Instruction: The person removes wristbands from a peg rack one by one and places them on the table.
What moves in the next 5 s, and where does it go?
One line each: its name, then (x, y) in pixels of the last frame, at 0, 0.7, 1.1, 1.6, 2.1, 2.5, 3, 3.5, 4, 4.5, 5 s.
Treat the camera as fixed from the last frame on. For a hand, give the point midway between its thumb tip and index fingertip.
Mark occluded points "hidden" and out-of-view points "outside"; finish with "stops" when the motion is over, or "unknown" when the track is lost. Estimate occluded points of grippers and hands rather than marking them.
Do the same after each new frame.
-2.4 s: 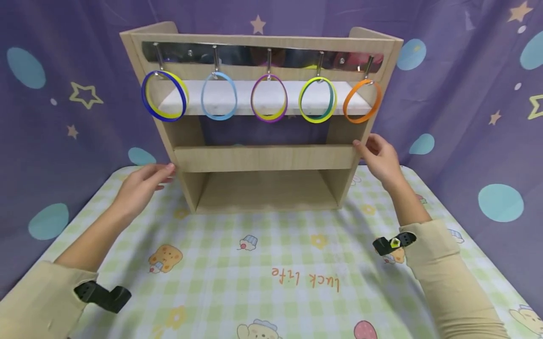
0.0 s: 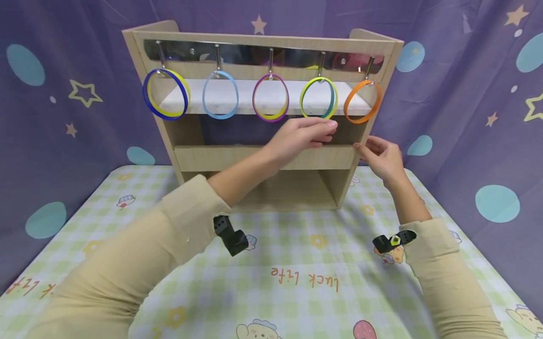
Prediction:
orange wristband: (363, 102) (365, 102) (370, 103) (372, 103) (392, 122) (371, 154) (346, 178) (340, 187) (336, 197) (331, 202) (335, 211)
left hand: (329, 126) (348, 116) (353, 115) (353, 112) (366, 112) (351, 142) (326, 168) (321, 177) (318, 188) (314, 194) (318, 204)

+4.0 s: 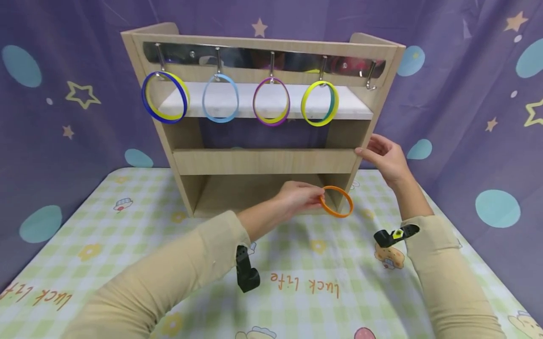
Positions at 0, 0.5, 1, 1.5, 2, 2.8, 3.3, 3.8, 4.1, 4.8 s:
orange wristband: (336, 202) (331, 206) (334, 215) (338, 232) (342, 237) stops
left hand: (318, 192) (314, 198) (318, 208) (323, 225) (326, 229) (326, 230) (317, 227) (301, 221) (298, 217) (299, 184)

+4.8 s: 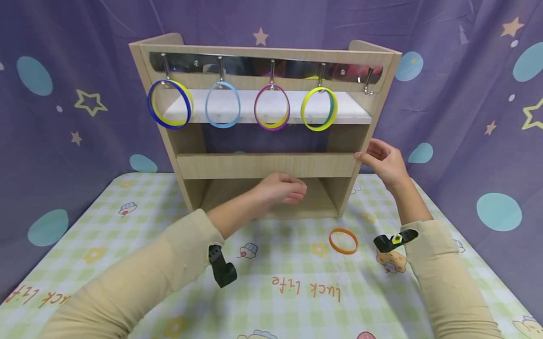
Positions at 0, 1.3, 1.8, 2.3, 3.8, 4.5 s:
left hand: (299, 187) (313, 133) (311, 129) (315, 126) (314, 121) (317, 120)

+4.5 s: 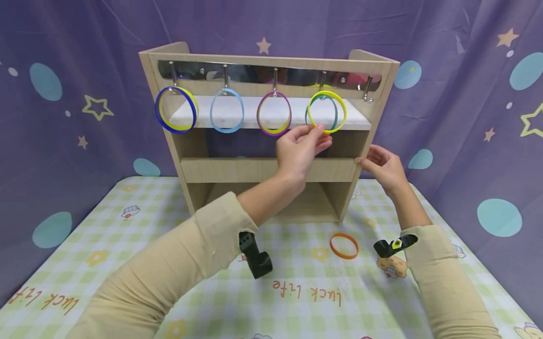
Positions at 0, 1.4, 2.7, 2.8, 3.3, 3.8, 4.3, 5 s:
yellow wristband: (327, 112) (338, 113) (349, 144) (348, 153) (334, 193) (327, 214) (323, 234) (318, 246)
left hand: (318, 125) (320, 120) (327, 136) (327, 144) (319, 184) (314, 206) (309, 227) (305, 238)

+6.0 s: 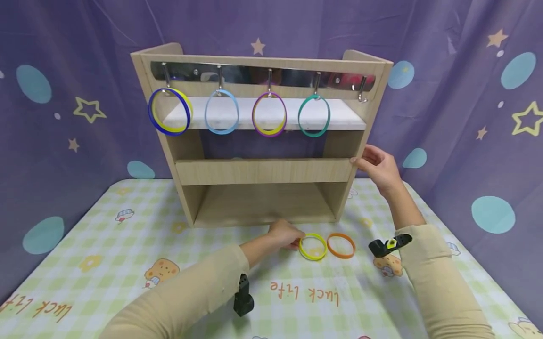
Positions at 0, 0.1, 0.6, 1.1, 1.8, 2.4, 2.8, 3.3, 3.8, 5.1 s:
teal wristband: (314, 116) (314, 116) (314, 116) (314, 116) (314, 116) (313, 117) (316, 117) (320, 115) (325, 109) (325, 185)
left hand: (298, 237) (297, 237) (298, 219) (303, 177) (305, 141) (305, 133) (309, 132) (309, 127) (311, 122) (305, 179)

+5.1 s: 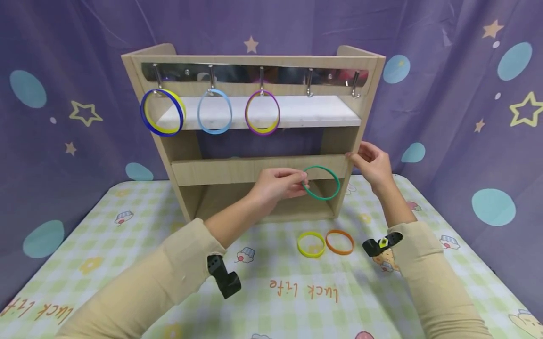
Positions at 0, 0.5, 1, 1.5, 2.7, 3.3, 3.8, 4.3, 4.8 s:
teal wristband: (322, 183) (308, 205) (293, 227) (284, 240) (284, 246) stops
left hand: (301, 177) (291, 201) (277, 222) (268, 234) (269, 242) (268, 240) (264, 235) (263, 210) (263, 185)

